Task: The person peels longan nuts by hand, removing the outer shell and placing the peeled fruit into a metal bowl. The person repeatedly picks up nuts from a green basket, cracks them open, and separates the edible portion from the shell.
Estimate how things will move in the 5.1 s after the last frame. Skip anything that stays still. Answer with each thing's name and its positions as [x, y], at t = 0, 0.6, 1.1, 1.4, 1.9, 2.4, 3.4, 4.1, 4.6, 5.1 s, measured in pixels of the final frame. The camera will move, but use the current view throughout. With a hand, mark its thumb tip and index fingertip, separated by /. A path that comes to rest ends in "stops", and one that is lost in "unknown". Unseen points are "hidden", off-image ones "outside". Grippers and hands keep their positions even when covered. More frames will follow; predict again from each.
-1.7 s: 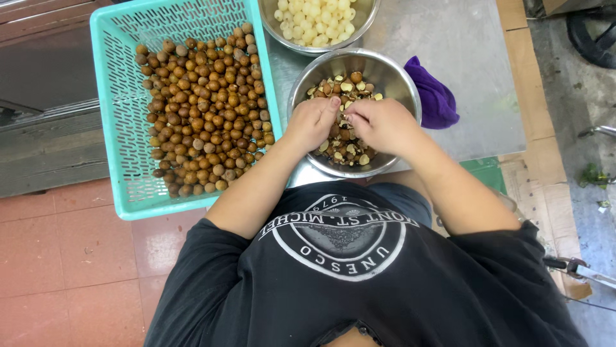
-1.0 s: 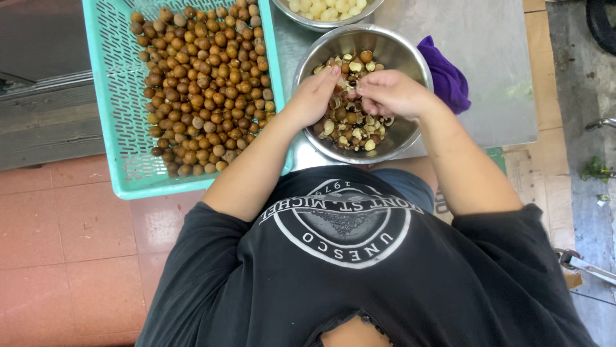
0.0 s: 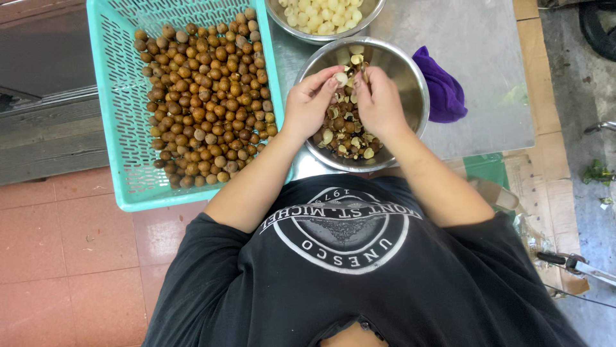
thin wooden pitting tool: [365, 69] [419, 120] [406, 118] [408, 110] hidden hidden hidden hidden hidden [406, 56]
longan fruit: [340, 78] [340, 82] [330, 90] [327, 99] [341, 97] [332, 61] [325, 73] outside hidden hidden
left hand: [335, 82]/[341, 70] [336, 85]/[339, 73] [325, 88]/[336, 75] [327, 98]/[333, 95] [341, 90]/[351, 89] [332, 70]/[338, 59] [315, 69]/[326, 75] [339, 108]/[342, 102] [223, 92]/[226, 76] [224, 124]/[225, 114]
right hand: [357, 81]/[359, 80] [355, 94]/[340, 67] [350, 105]/[330, 83] [354, 109]/[330, 92] [353, 98]/[332, 95] [347, 74]/[331, 57] [335, 83]/[324, 62] [374, 10]/outside [345, 75]/[337, 71] [404, 67]/[395, 60]

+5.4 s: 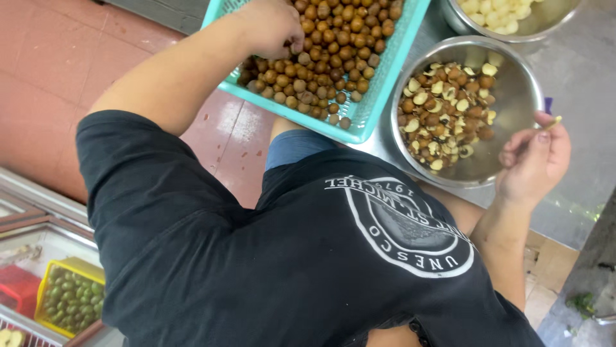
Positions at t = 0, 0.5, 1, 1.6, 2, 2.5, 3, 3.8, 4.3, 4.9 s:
thin wooden pitting tool: [551, 123] [545, 151] [538, 185] [532, 181] [507, 139] [481, 96] [489, 94] [487, 103] [476, 104] [473, 112]
longan fruit: hidden [319, 72] [452, 91] [463, 95] [444, 114] [476, 81] [480, 82] [474, 95] [464, 98] [461, 98]
left hand: [285, 63]/[298, 52] [315, 83]/[328, 70] [439, 91]/[461, 80] [454, 94]/[468, 90] [450, 108]/[455, 112] [466, 85]/[487, 69] [473, 88]/[493, 72] [472, 95]/[477, 87] [468, 88]/[448, 103] [464, 89]/[454, 98]
right hand: [544, 132]/[540, 120] [492, 130]/[492, 111] [465, 120]/[471, 86] [477, 116]/[487, 88] [513, 96]/[513, 84] [481, 109]/[483, 100] [491, 101]/[494, 95] [486, 112]/[494, 109] [475, 116]/[479, 110] [474, 114]/[468, 120]

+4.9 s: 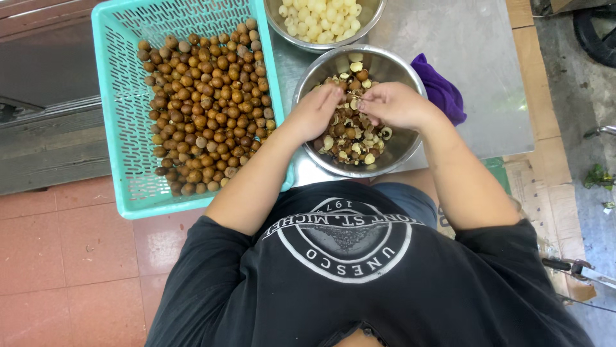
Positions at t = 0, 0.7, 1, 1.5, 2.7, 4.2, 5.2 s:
thin wooden pitting tool: [358, 102] [351, 82] [368, 65] [428, 120] hidden hidden [459, 129]
longan fruit: [343, 96] [344, 89] [346, 78] [344, 83] hidden hidden hidden
left hand: [339, 90]/[340, 99] [340, 92]/[347, 79] [333, 78]/[341, 69] [337, 86]/[336, 71] [207, 180]/[175, 169] [210, 105]/[203, 98] [340, 94]/[353, 85]
right hand: [359, 103]/[360, 110] [355, 90]/[355, 82] [358, 77]/[354, 81] [360, 96]/[347, 70] [359, 78]/[354, 49] [363, 104]/[351, 91] [367, 111]/[349, 87]

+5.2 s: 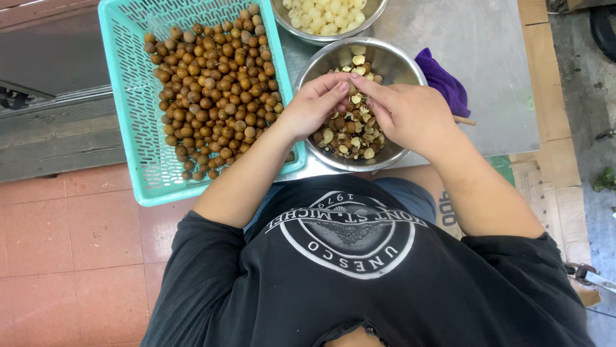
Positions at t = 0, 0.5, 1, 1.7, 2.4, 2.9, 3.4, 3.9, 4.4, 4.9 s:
thin wooden pitting tool: [464, 120] [442, 116] [371, 88] [362, 88] [363, 95] [362, 103] [367, 102] [364, 84] [377, 76] [394, 66]
longan fruit: [348, 87] [353, 83] [352, 80] [354, 85] [355, 89] [354, 97] [355, 95] [355, 88] [361, 81] [361, 81]
left hand: [345, 87]/[358, 79] [353, 86]/[363, 86] [347, 88]/[354, 67] [350, 91]/[355, 79] [350, 93]/[353, 85] [350, 92]/[350, 106] [352, 85]/[356, 102] [352, 92]/[361, 75] [352, 88]/[359, 72] [348, 80]/[353, 74]
right hand: [372, 104]/[353, 80] [376, 88]/[362, 68] [376, 97]/[375, 87] [368, 98]/[371, 93] [366, 101]/[372, 97] [364, 108]/[365, 107] [368, 108]/[370, 114] [364, 89]/[363, 82] [370, 89]/[369, 76] [376, 75]/[374, 74]

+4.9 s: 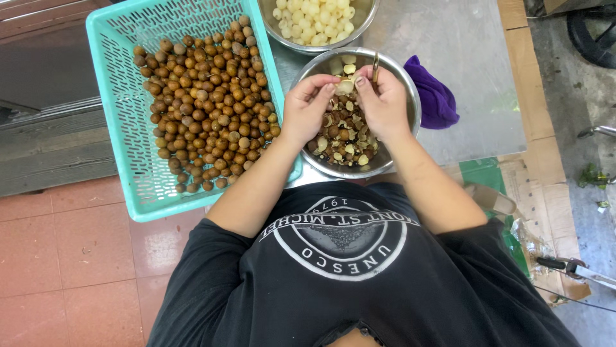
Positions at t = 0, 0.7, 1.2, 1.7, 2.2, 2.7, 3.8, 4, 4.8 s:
thin wooden pitting tool: [375, 70] [350, 89] [357, 80] hidden hidden hidden hidden [411, 125] hidden
longan fruit: [345, 87] [344, 100] [336, 94] [331, 86] [328, 86] hidden hidden hidden hidden
longan fruit: hidden hidden hidden hidden hidden hidden [285, 104] [302, 104] [316, 101]
left hand: [331, 86]/[336, 80] [337, 95]/[339, 89] [327, 83]/[328, 78] [323, 77]/[319, 70] [320, 77]/[312, 64] [301, 100]/[298, 90] [278, 98]/[294, 95] [298, 95]/[312, 97] [311, 87]/[324, 99]
right hand: [358, 80]/[357, 79] [354, 94]/[354, 86] [352, 91]/[345, 90] [349, 98]/[338, 75] [340, 96]/[329, 72] [366, 22]/[362, 11] [313, 124]/[293, 97] [326, 120]/[302, 96] [334, 106]/[321, 89]

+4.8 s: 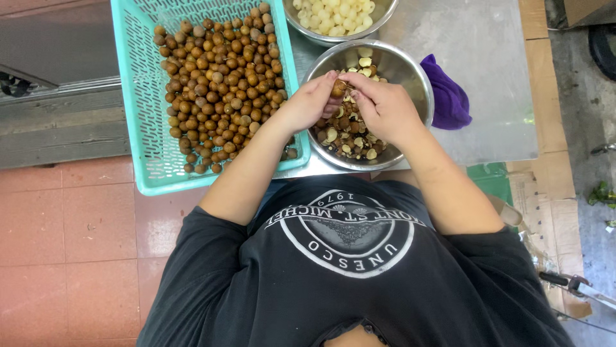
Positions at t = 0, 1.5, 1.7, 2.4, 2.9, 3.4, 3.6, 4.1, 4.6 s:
thin wooden pitting tool: hidden [344, 98] [414, 146] [400, 124] [391, 109] [403, 103] [396, 103] [358, 75] [359, 80]
longan fruit: [338, 89] [339, 91] [337, 98] hidden hidden [368, 82] [366, 73] [345, 70] [348, 72]
left hand: [334, 75]/[345, 88] [336, 76]/[339, 89] [338, 72]/[340, 96] [351, 153]/[357, 144] [358, 143]/[366, 140] [362, 83]/[374, 69] [358, 71]/[367, 65] [337, 66]/[353, 64] [349, 75]/[355, 65]
right hand: [357, 95]/[346, 76] [349, 109]/[347, 101] [347, 115]/[344, 105] [386, 105]/[384, 102] [397, 122]/[397, 116] [402, 119]/[411, 103] [398, 117]/[400, 105] [368, 89]/[364, 74] [369, 90]/[363, 79]

